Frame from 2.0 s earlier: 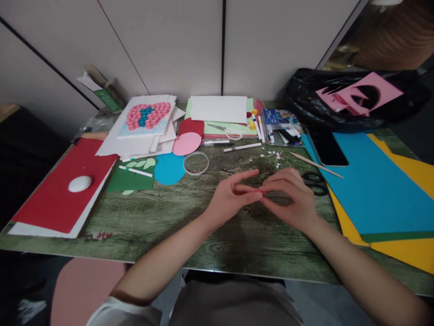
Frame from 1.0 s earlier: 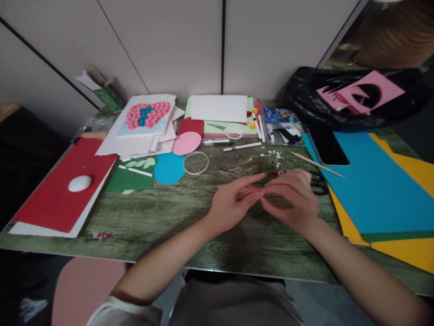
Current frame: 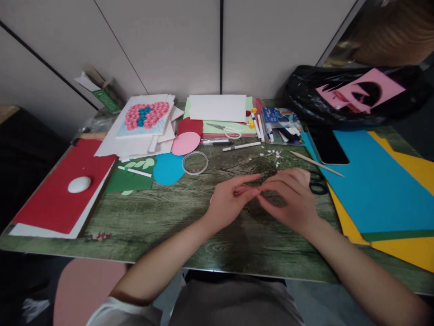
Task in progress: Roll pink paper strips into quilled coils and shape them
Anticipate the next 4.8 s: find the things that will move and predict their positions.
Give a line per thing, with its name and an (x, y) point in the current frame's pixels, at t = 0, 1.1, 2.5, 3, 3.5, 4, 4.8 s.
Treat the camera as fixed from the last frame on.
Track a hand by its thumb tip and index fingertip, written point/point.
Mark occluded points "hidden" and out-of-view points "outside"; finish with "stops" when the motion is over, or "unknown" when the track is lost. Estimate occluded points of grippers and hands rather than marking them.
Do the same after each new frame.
pink paper spiral strip: (254, 190) (252, 188) (223, 188) (252, 205) stops
left hand: (260, 192)/(260, 177) (261, 191)/(260, 177) (258, 193)/(263, 170) (252, 192)/(255, 168) (262, 196)/(255, 169) (260, 191)/(250, 162) (261, 191)/(253, 164)

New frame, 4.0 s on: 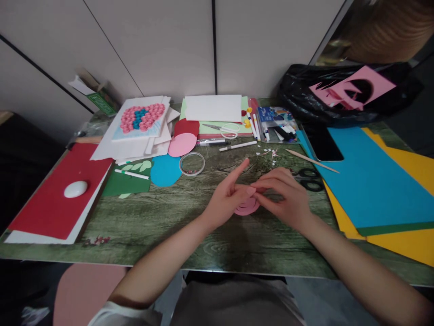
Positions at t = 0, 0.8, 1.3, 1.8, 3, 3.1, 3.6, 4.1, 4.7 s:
left hand: (256, 190)/(246, 161) (256, 190)/(249, 163) (256, 196)/(254, 169) (256, 191)/(257, 169) (253, 189)/(256, 170) (255, 190)/(254, 170) (258, 195)/(256, 174) (255, 193)/(256, 170) (258, 193)/(251, 168)

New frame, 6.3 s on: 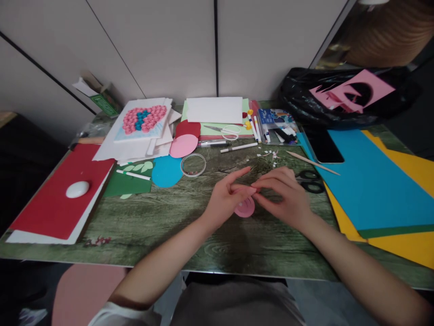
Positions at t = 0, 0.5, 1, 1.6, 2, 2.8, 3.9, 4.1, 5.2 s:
left hand: (255, 191)/(250, 169) (259, 195)/(250, 170) (256, 190)/(252, 168) (258, 194)/(251, 172) (257, 190)/(256, 169) (262, 198)/(257, 174) (253, 191)/(256, 182) stops

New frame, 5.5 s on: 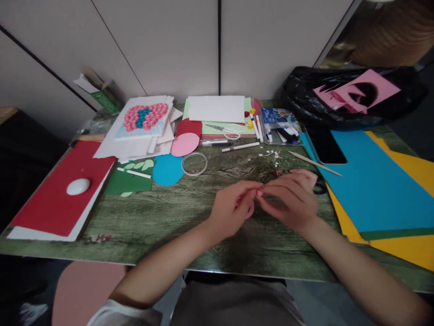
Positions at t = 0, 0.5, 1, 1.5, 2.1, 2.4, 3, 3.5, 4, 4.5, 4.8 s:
left hand: (254, 193)/(261, 187) (262, 195)/(259, 183) (256, 191)/(261, 179) (256, 191)/(257, 179) (256, 190)/(260, 178) (255, 190)/(261, 177) (261, 196)/(258, 180) (260, 195)/(261, 174) (255, 189)/(252, 173) (261, 195)/(253, 181) (258, 191)/(254, 176)

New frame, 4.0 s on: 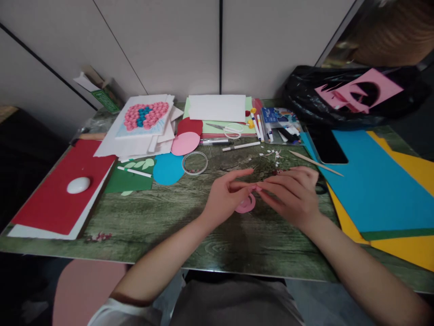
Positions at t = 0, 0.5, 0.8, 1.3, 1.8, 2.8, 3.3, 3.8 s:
pink paper spiral strip: (246, 203) (248, 204) (249, 202) (253, 198) (261, 175) (250, 179) stops
left hand: (256, 189)/(253, 172) (261, 194)/(254, 180) (259, 191)/(255, 176) (256, 194)/(261, 179) (257, 190)/(258, 184) (254, 188)/(255, 183) (258, 191)/(258, 183) (258, 190)/(253, 179)

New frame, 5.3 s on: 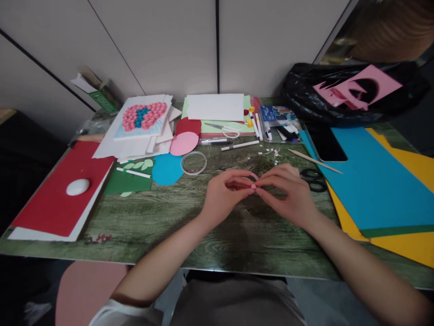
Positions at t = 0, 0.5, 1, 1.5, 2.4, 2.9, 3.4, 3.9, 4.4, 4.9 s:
pink paper spiral strip: (252, 183) (242, 175) (251, 179) (239, 173) (253, 182) (240, 172) (253, 178) (251, 176) (240, 173) (253, 178)
left hand: (256, 191)/(252, 176) (248, 191)/(255, 176) (257, 191)/(253, 175) (247, 188)/(255, 176) (257, 192)/(253, 174) (246, 189)/(256, 175) (255, 191)/(254, 169) (256, 190)/(250, 167) (247, 190)/(258, 173) (256, 191)/(251, 166)

